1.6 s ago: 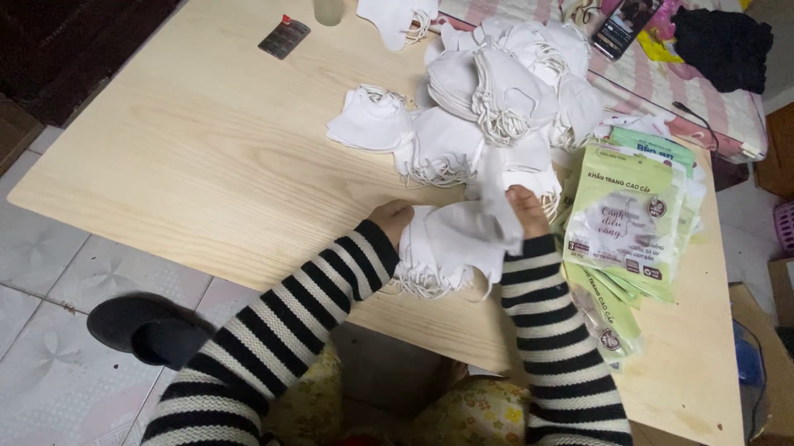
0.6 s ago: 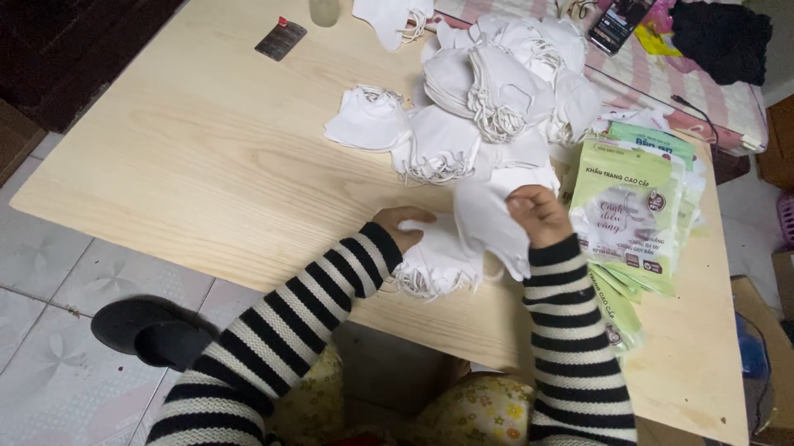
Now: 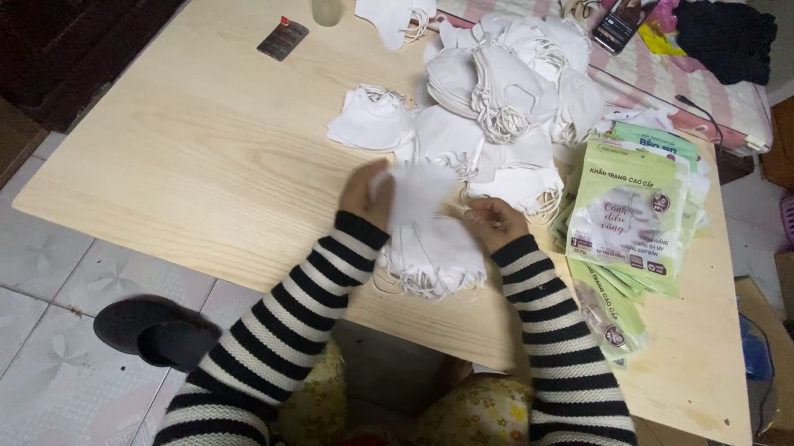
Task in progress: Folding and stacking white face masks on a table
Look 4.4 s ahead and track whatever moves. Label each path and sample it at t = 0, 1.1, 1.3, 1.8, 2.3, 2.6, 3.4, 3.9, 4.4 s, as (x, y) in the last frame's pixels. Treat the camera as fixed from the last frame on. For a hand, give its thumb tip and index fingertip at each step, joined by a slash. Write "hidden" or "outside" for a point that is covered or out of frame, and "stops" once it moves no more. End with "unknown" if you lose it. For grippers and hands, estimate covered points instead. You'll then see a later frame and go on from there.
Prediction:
stack of white face masks: (437, 260) (495, 209) (494, 206) stops
white face mask: (419, 201) (423, 220) (422, 224) (423, 229) (423, 231) (424, 231) hidden hidden hidden
white face mask: hidden hidden hidden hidden (501, 210) (499, 210) (442, 255) (438, 260) (434, 251)
left hand: (388, 177)/(382, 162) (401, 189)/(408, 193) (410, 196)/(417, 200) (413, 201)/(421, 205) (413, 206)/(417, 207) (412, 205)/(416, 206) (426, 210)/(431, 218) (436, 220)/(438, 229) (427, 213)/(432, 222)
right hand: (467, 212)/(474, 203) (506, 213)/(531, 182) (506, 212)/(522, 190) (506, 217)/(519, 196) (505, 218)/(517, 200) (504, 213)/(508, 209) (446, 237)/(453, 228) (438, 239)/(443, 231) (496, 213)/(512, 195)

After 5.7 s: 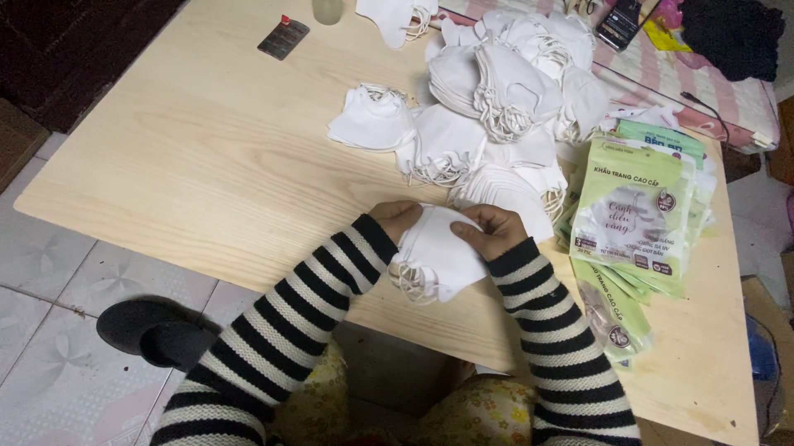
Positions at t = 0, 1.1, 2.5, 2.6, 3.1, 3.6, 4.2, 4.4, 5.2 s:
white face mask: (442, 251) (437, 255) (428, 239) (425, 238) hidden hidden hidden hidden hidden
white face mask: hidden hidden (503, 220) (508, 224) (452, 256) (441, 258) (436, 248) stops
left hand: (427, 203)/(432, 210) (438, 215)/(440, 214) (421, 205)/(424, 200) (419, 204)/(422, 198) (427, 207)/(432, 205) (434, 225)/(435, 216) (431, 219)/(430, 208) (430, 219)/(430, 207) (423, 213)/(424, 204)
right hand: (453, 226)/(457, 218) (448, 222)/(450, 219) (537, 214)/(534, 200) (538, 214)/(535, 194) (463, 231)/(462, 224) (448, 230)/(450, 226) (492, 221)/(514, 191) (492, 222)/(514, 196) (518, 204)/(524, 199)

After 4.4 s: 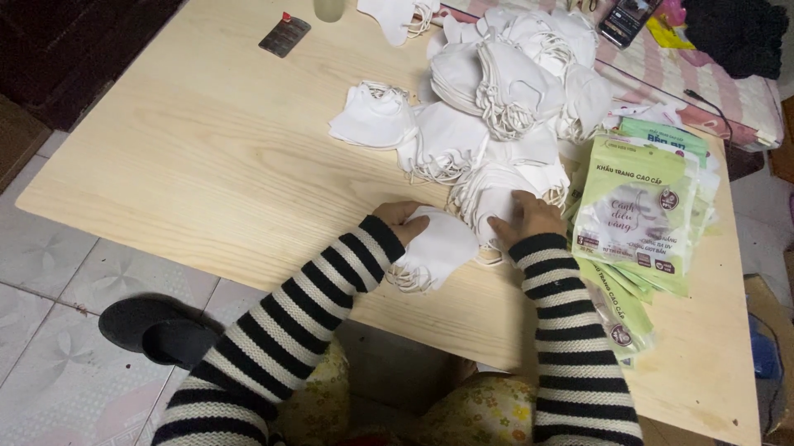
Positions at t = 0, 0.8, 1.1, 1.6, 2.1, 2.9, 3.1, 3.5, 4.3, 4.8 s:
white face mask: (438, 245) (434, 242) (418, 239) hidden hidden hidden hidden hidden hidden hidden
white face mask: (499, 207) (498, 220) (474, 231) (438, 242) (436, 239) hidden hidden hidden hidden hidden
white face mask: hidden hidden hidden hidden (503, 209) (450, 245) (436, 246) (433, 240) (420, 234) hidden
white face mask: hidden hidden hidden hidden hidden hidden hidden (500, 207) (483, 238) (447, 246)
left hand: (431, 217)/(432, 205) (425, 211)/(426, 202) (421, 205)/(419, 197) (422, 208)/(423, 200) (421, 207)/(423, 198) (422, 208)/(426, 200) (430, 214)/(425, 207) (418, 208)/(417, 204) (416, 202)/(414, 196) (429, 211)/(433, 208)
right hand: (493, 220)/(516, 195) (519, 203)/(526, 197) (486, 215)/(492, 205) (458, 220)/(461, 216) (506, 219)/(535, 192) (468, 221)/(471, 215) (450, 226)/(453, 219) (508, 216)/(529, 194) (499, 218)/(506, 208) (461, 224)/(466, 217)

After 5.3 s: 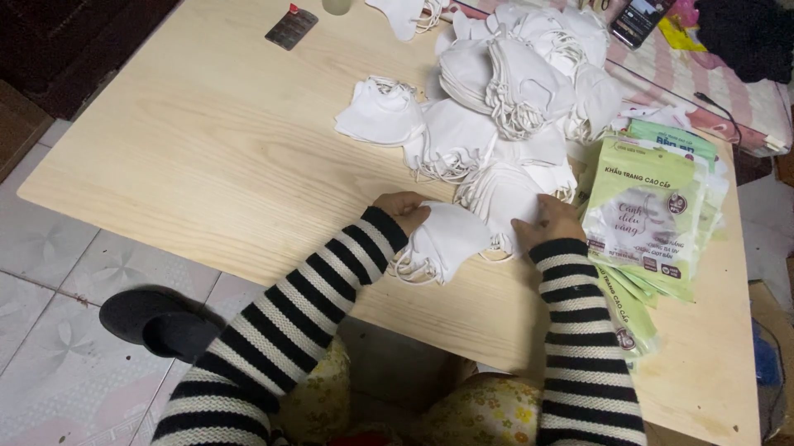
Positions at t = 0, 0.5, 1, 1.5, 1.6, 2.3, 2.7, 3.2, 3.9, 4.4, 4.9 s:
white face mask: (509, 204) (508, 213) (458, 235) (449, 238) (448, 237) (439, 238) (434, 239) hidden hidden hidden hidden
white face mask: hidden hidden hidden hidden (503, 199) (509, 203) (507, 212) (448, 237) (440, 237) stops
right hand: (518, 225)/(541, 198) (526, 212)/(541, 204) (469, 225)/(479, 211) (501, 206)/(508, 199) (507, 213)/(525, 195) (518, 208)/(534, 200) (526, 206)/(541, 187) (463, 225)/(469, 208) (475, 207)/(480, 203) (457, 220)/(464, 214) (507, 220)/(537, 191)

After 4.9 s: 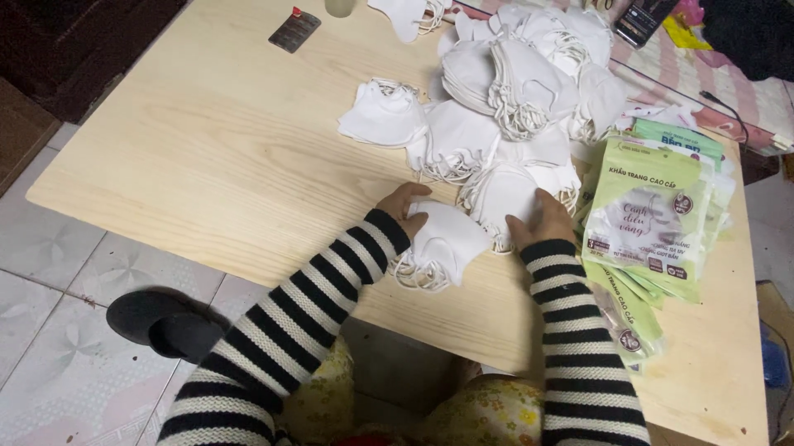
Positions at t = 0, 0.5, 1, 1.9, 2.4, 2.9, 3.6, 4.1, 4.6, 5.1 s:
white face mask: (509, 202) (509, 202) (508, 206) (442, 240) (448, 229) (447, 222) hidden hidden hidden hidden
white face mask: hidden hidden hidden hidden (512, 202) (515, 207) (453, 233) (457, 237) (454, 240) hidden
white face mask: hidden hidden hidden hidden hidden hidden hidden (514, 201) (542, 197) (456, 240)
left hand: (427, 209)/(426, 193) (422, 219)/(434, 216) (422, 218)/(433, 217) (430, 210)/(427, 216) (433, 198)/(430, 191) (420, 189)/(428, 187) (435, 200)/(442, 208) (439, 202)/(442, 208) (436, 205)/(440, 216) (449, 207)/(448, 211)
right hand: (510, 221)/(540, 191) (507, 218)/(545, 187) (526, 213)/(546, 200) (468, 220)/(477, 214) (515, 219)/(551, 190) (543, 202)/(548, 201) (482, 217)/(486, 210) (524, 219)/(546, 198) (575, 196)/(577, 194) (484, 226)/(486, 220)

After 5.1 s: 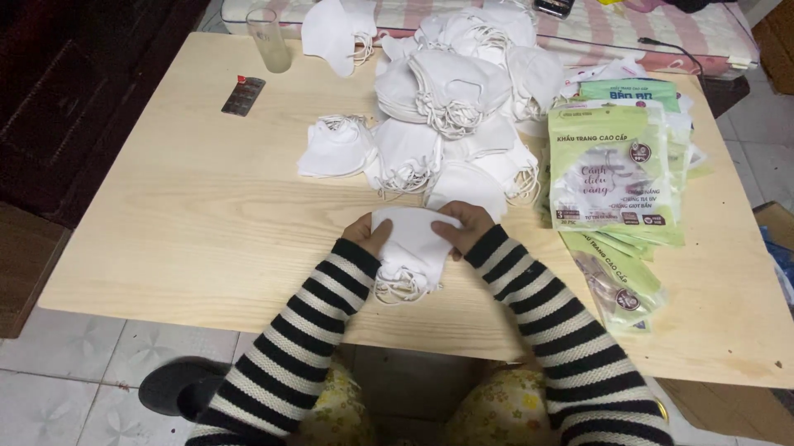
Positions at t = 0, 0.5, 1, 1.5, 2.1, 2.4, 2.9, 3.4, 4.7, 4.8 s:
white face mask: hidden (463, 193) (463, 195) (404, 243) (407, 247) (407, 245) (407, 245) hidden hidden hidden
white face mask: hidden hidden hidden hidden (455, 193) (455, 193) (457, 193) (424, 225) (400, 247) (398, 244)
left hand: (392, 216)/(396, 220) (386, 217)/(390, 222) (384, 217)/(389, 216) (386, 216)/(392, 216) (388, 233)/(384, 215) (387, 235)/(397, 216) (385, 235)/(394, 226) (368, 205)/(384, 219) (377, 229)/(381, 212) (375, 232)/(375, 202)
right hand: (432, 225)/(435, 218) (471, 210)/(490, 188) (487, 184)/(492, 182) (422, 223)/(427, 219) (462, 211)/(485, 181) (458, 210)/(483, 186) (484, 187)/(487, 181) (449, 204)/(453, 190) (448, 201)/(463, 176) (452, 205)/(474, 172)

